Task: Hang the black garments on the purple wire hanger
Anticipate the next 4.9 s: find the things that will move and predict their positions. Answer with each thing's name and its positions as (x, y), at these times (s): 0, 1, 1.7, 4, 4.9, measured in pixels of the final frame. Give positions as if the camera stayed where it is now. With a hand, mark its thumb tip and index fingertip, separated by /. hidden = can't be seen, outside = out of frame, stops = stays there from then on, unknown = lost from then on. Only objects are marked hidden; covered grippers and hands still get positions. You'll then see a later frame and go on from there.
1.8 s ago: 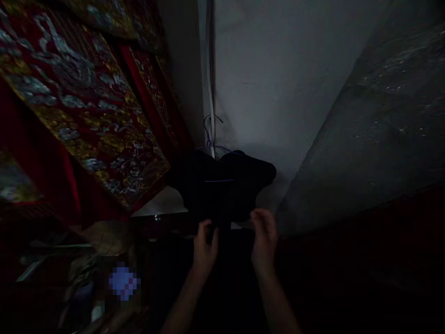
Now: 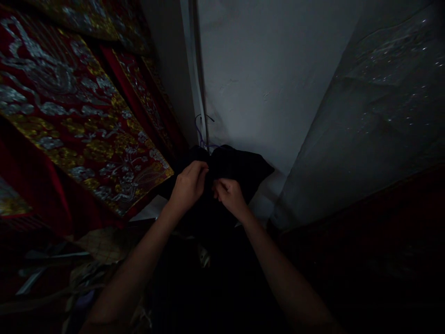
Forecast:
black garment: (218, 190) (218, 203) (228, 239) (217, 195) (210, 244)
purple wire hanger: (205, 147) (205, 147) (205, 147) (204, 148) (191, 201)
right hand: (212, 183)/(213, 192) (214, 222)/(217, 233) (226, 199)/(217, 192) (272, 148)/(247, 158) (243, 188)/(244, 190)

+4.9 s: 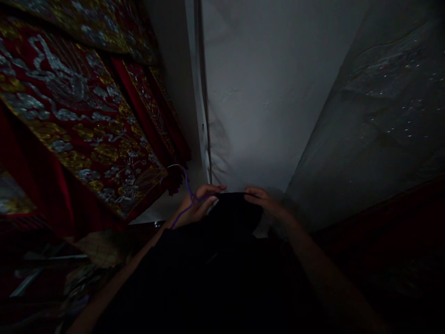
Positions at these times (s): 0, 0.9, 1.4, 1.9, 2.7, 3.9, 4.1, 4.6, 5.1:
black garment: (209, 250) (213, 205) (209, 202) (210, 202) (208, 199) (209, 201) (207, 201) (217, 238) (218, 248)
purple wire hanger: (191, 206) (209, 159) stops
left hand: (215, 199)/(217, 194) (184, 213)/(180, 206) (187, 212)/(180, 204) (194, 238)/(190, 232) (205, 243)/(197, 232) (192, 177)/(194, 176) (149, 177)/(150, 181) (186, 221)/(186, 222) (210, 230)/(211, 224)
right hand: (243, 195)/(244, 197) (271, 172)/(269, 172) (264, 167)/(261, 170) (227, 224)/(223, 227) (214, 237)/(215, 248) (215, 194)/(214, 204) (213, 208)/(213, 218) (231, 219)/(233, 225) (224, 200)/(214, 192)

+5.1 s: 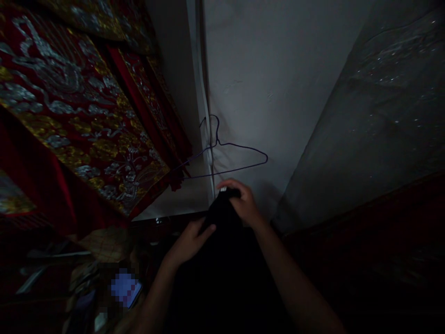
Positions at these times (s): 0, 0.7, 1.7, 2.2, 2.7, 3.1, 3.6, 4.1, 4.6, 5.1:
black garment: (224, 243) (215, 217) (234, 202) (228, 198) (249, 202) (210, 253) (214, 192) (220, 197) stops
purple wire hanger: (218, 156) (218, 156) (217, 152) (216, 151) (222, 147) (183, 209) (203, 140) (208, 152) stops
left hand: (215, 225)/(216, 220) (174, 193)/(169, 201) (181, 168)/(183, 167) (176, 172)/(177, 171) (190, 164)/(201, 164) (189, 214)/(194, 215) (171, 178)/(171, 168) (216, 223)/(216, 219) (216, 238)/(203, 222) (218, 241)/(222, 239)
right hand: (228, 195)/(218, 187) (236, 181)/(241, 187) unknown

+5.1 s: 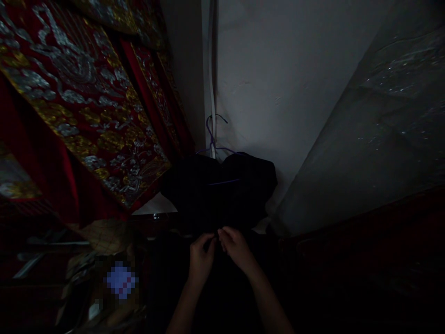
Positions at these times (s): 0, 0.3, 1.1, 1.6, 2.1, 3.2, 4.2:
black garment: (218, 195) (218, 195) (216, 197) (218, 196) (210, 200) (216, 229) (212, 226)
purple wire hanger: (214, 150) (214, 150) (214, 150) (214, 150) (214, 150) (214, 150) (227, 158)
left hand: (215, 239)/(219, 237) (212, 238)/(216, 240) (214, 221)/(215, 217) (209, 167)/(211, 169) (170, 209)/(172, 214) (199, 220)/(203, 209) (178, 182)/(185, 174)
right hand: (218, 229)/(220, 242) (214, 231)/(218, 244) (213, 166)/(215, 179) (219, 180)/(220, 193) (219, 215)/(220, 229) (219, 181)/(212, 173) (226, 191)/(231, 199)

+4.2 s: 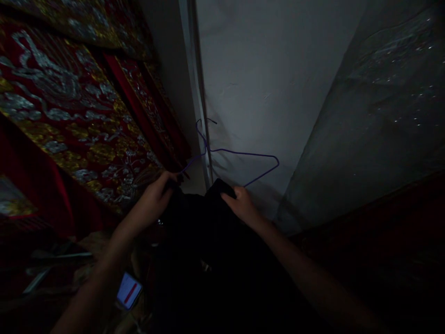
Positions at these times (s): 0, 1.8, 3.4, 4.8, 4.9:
black garment: (209, 230) (219, 198) (228, 186) (214, 183) (214, 184)
purple wire hanger: (214, 162) (200, 153) (226, 133) (212, 129) (213, 132)
left hand: (171, 188)/(179, 180) (172, 171)/(175, 170) (160, 197)/(183, 200) (192, 203)/(186, 197) (191, 205)/(185, 199)
right hand: (221, 194)/(227, 202) (274, 153)/(251, 159) (292, 160)/(282, 161) (277, 159)/(269, 160) (275, 162)/(268, 163)

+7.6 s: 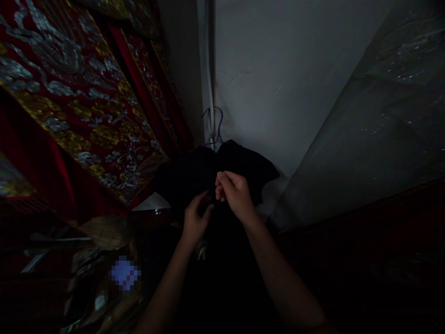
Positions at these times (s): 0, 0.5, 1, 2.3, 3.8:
black garment: (212, 184) (217, 187) (219, 201) (217, 216) (235, 197)
left hand: (211, 205)/(208, 193) (172, 160)/(174, 161) (182, 204)/(185, 207) (176, 202)/(178, 205) (192, 155)/(190, 159)
right hand: (218, 171)/(217, 184) (213, 186)/(213, 199) (221, 213)/(224, 225) (246, 174)/(253, 183) unknown

